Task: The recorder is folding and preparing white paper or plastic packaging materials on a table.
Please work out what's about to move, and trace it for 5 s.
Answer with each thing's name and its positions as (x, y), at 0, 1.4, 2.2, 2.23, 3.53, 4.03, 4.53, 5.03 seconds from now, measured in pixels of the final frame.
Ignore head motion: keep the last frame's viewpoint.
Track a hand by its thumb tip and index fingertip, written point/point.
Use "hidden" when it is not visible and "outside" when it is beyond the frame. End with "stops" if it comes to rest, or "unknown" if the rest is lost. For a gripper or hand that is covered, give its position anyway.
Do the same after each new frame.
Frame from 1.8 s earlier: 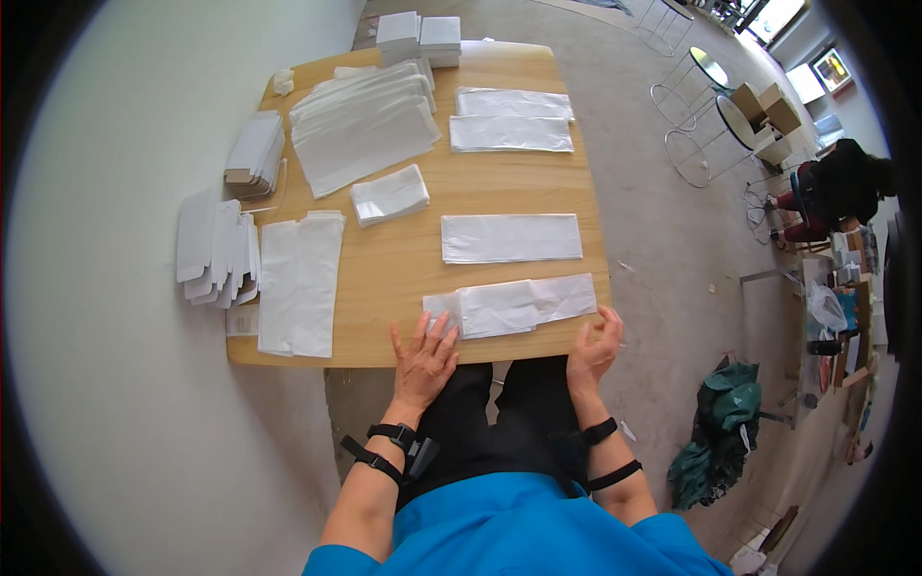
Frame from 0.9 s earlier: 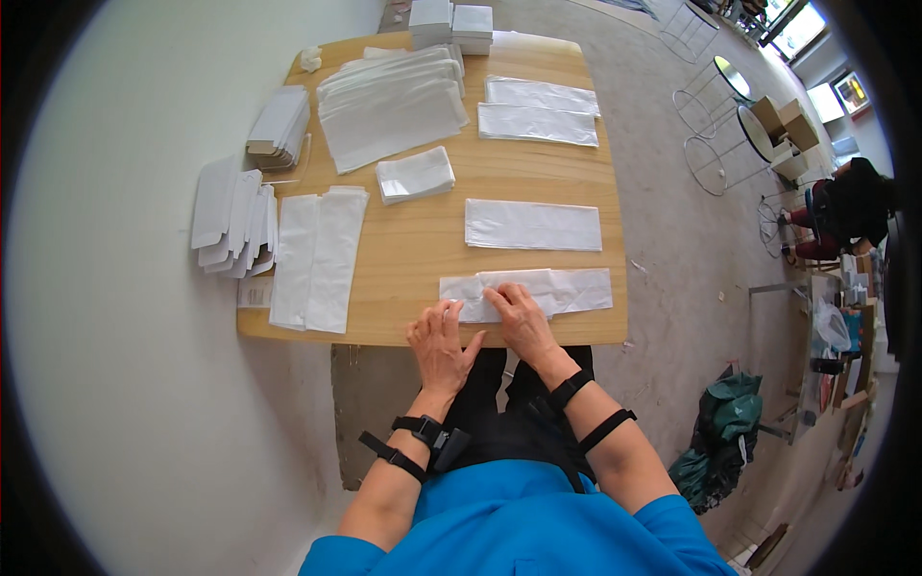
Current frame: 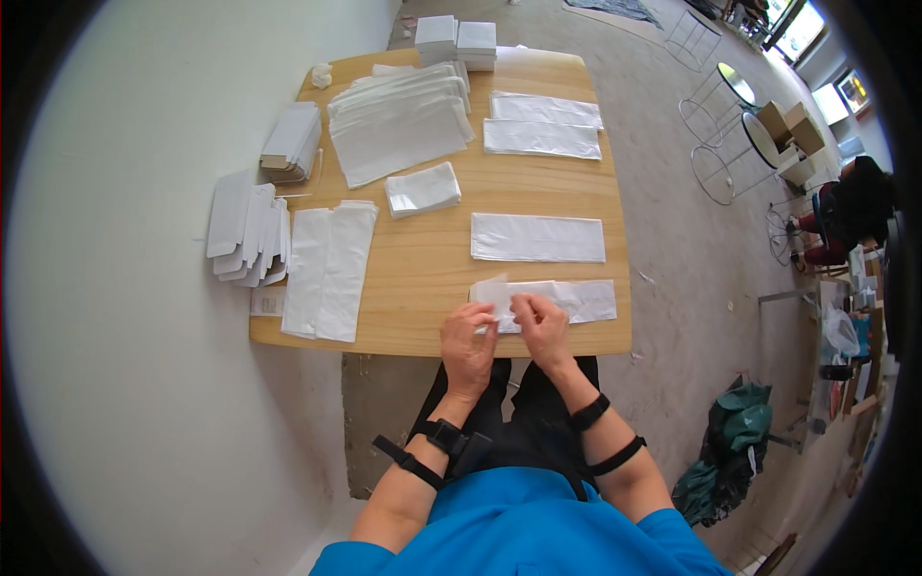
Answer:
long white translucent sheet: (536, 302) (540, 305) (543, 305) (543, 305) (525, 300) (506, 307) stops
left hand: (496, 322)/(491, 319) (489, 317)/(492, 302) (496, 312)/(483, 287) (495, 315)/(484, 296) (473, 334)/(471, 304) (421, 321)/(395, 303) (473, 335)/(467, 306) (443, 327)/(425, 302)
right hand: (513, 305)/(515, 305) (559, 303)/(561, 297) (569, 324)/(573, 325) (567, 322)/(572, 323) (514, 311)/(513, 305) (492, 311)/(503, 306) (501, 308)/(504, 304) (503, 304)/(504, 304)

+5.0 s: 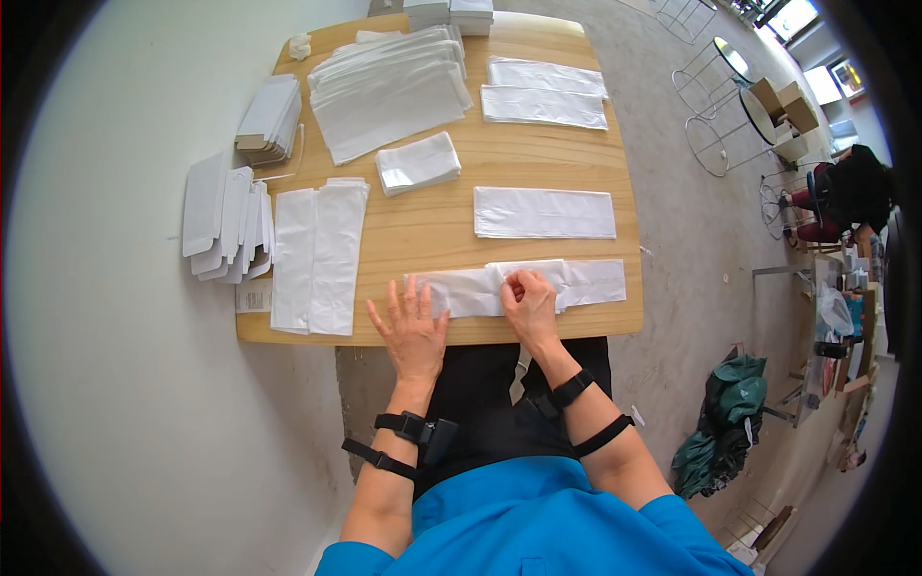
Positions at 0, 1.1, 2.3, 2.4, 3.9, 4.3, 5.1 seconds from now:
long white translucent sheet: (513, 287) (516, 289) (516, 287) (517, 287) (511, 287) (524, 285) (534, 287)
left hand: (445, 312)/(424, 286) (530, 339)/(526, 289) (537, 314)/(550, 253) (538, 313)/(550, 253) (416, 305)/(394, 306) (454, 291)/(441, 288) (497, 305)/(498, 289)
right hand: (508, 285)/(509, 284) (620, 273)/(615, 274) (616, 275)/(612, 277) (616, 275)/(613, 277) (499, 284)/(491, 279) (511, 272)/(501, 278) (550, 272)/(558, 263)

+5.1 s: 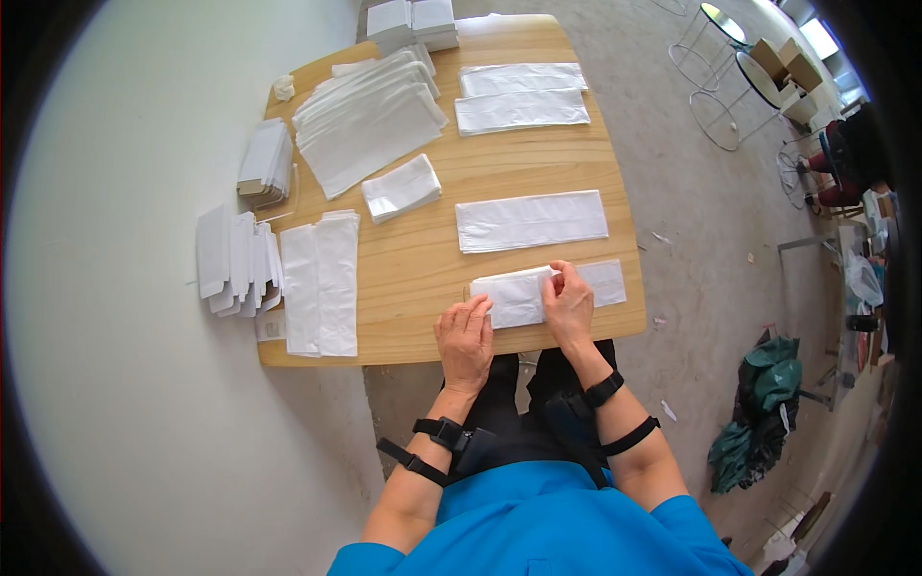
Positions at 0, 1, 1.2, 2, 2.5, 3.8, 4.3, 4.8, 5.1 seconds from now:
long white translucent sheet: (533, 294) (531, 294) (531, 295) (545, 294) (585, 279) stops
long white translucent sheet: (532, 220) (532, 220) (532, 220) (532, 220) (532, 220) (471, 277) (470, 313) (476, 298) (476, 299)
left hand: (489, 318)/(488, 302) (494, 312)/(493, 298) (490, 309)/(489, 295) (504, 334)/(494, 265) (489, 303)/(458, 254) (388, 282)/(396, 281) (397, 320)/(401, 320) (408, 301)/(407, 308) (411, 301)/(407, 309)
right hand: (543, 279)/(553, 269) (549, 283)/(551, 283) (549, 283)/(551, 282) (546, 315)/(536, 258) (513, 265)/(522, 236) (560, 266)/(552, 258) (548, 302)/(549, 301) (549, 285)/(558, 282) (547, 286)/(556, 283)

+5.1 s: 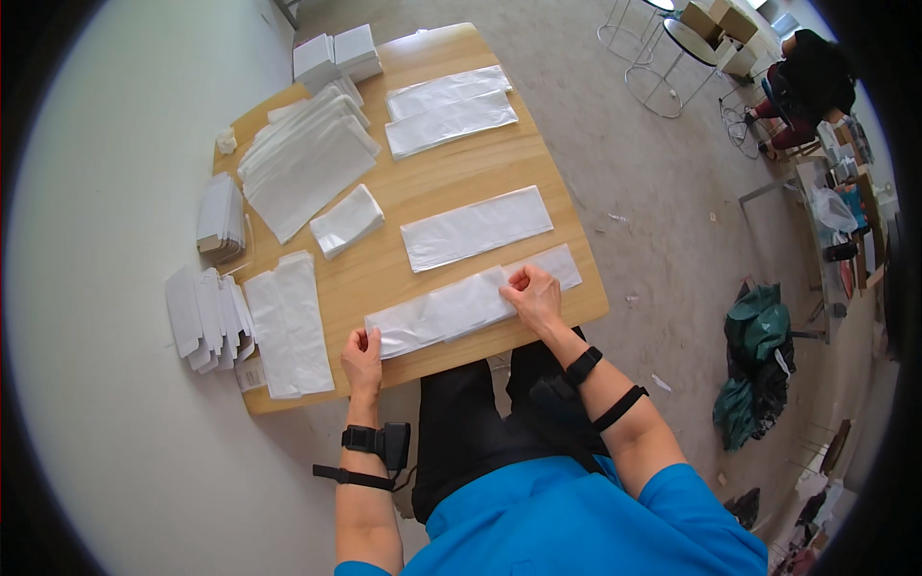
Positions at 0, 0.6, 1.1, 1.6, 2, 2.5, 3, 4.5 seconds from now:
long white translucent sheet: (439, 314) (434, 315) (435, 315) (434, 316) (433, 316) (433, 316) (429, 314) (401, 332)
left hand: (376, 327)/(376, 335) (483, 311)/(486, 303) (497, 314)/(495, 302) (501, 306)/(495, 305) (494, 303)/(487, 307) (490, 304)/(483, 309) (485, 306)/(479, 311) (498, 301)/(495, 287)
right hand: (504, 288)/(514, 284) (504, 283)/(514, 282) (514, 306)/(519, 299) (505, 306)/(510, 299) (509, 308)/(513, 297) (510, 304)/(517, 289) (502, 294)/(513, 285) (569, 265)/(579, 261)

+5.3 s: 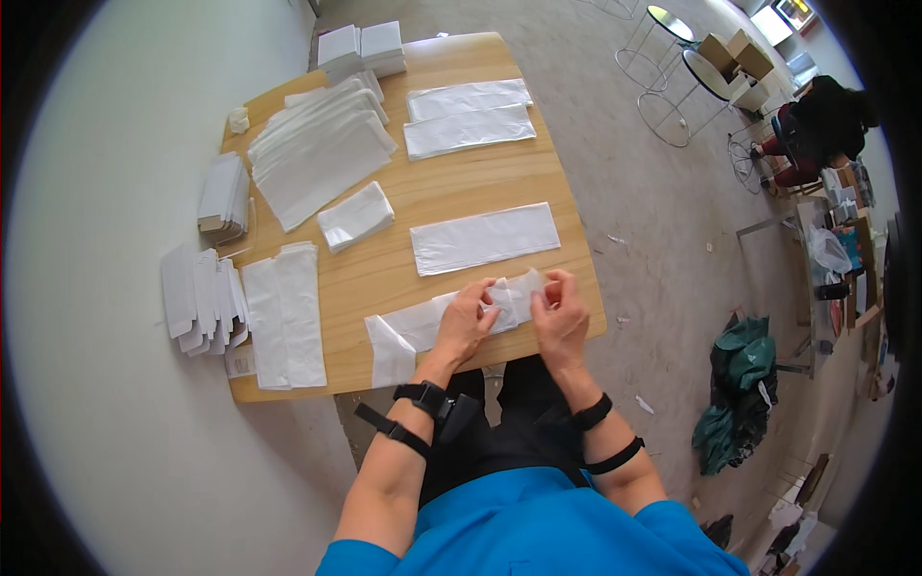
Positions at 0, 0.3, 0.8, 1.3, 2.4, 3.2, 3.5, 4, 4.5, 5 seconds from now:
long white translucent sheet: (510, 301) (484, 303) (473, 311) (472, 313) (482, 304) (479, 313) (476, 315) (472, 329) stops
left hand: (501, 311)/(491, 283) (465, 299)/(446, 288) (453, 307)/(423, 279) (443, 308)/(418, 277) (425, 361)/(422, 366) (446, 314)/(436, 320) (443, 314)/(436, 319) (386, 363)/(383, 366) (408, 383)/(382, 359) (391, 376)/(399, 391)
right hand: (538, 294)/(548, 279) (468, 326)/(474, 307) (509, 293)/(519, 299) (506, 294)/(515, 297) (532, 297)/(534, 301) (514, 299)/(520, 302) (513, 299)/(520, 302) (526, 315)/(531, 320) (530, 407)/(530, 398) (424, 431)/(401, 390)

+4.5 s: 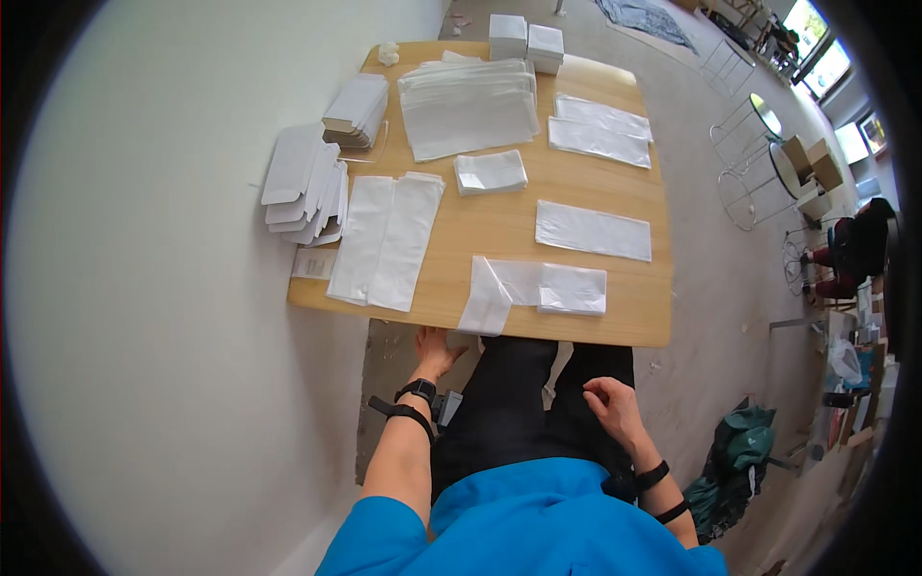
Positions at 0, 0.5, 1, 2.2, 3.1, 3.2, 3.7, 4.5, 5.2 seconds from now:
long white translucent sheet: (497, 281) (491, 286) (541, 279) (581, 294) (582, 290) (582, 290) (577, 295) (590, 287) (581, 295)
left hand: (463, 349)/(446, 317) (488, 317)/(487, 336) (509, 311)/(487, 264) (521, 329)/(532, 283) (524, 318)/(525, 285) (524, 318)/(525, 287) (523, 311)/(522, 301) (569, 304)/(570, 296) (547, 296)/(550, 284)
right hand: (587, 394)/(589, 387) (501, 380)/(508, 326) (605, 282)/(606, 270) (647, 300)/(649, 294) (581, 289)/(578, 281) (566, 288)/(562, 281) (552, 293)/(547, 289) (570, 275)/(566, 291) (584, 287)/(590, 300)

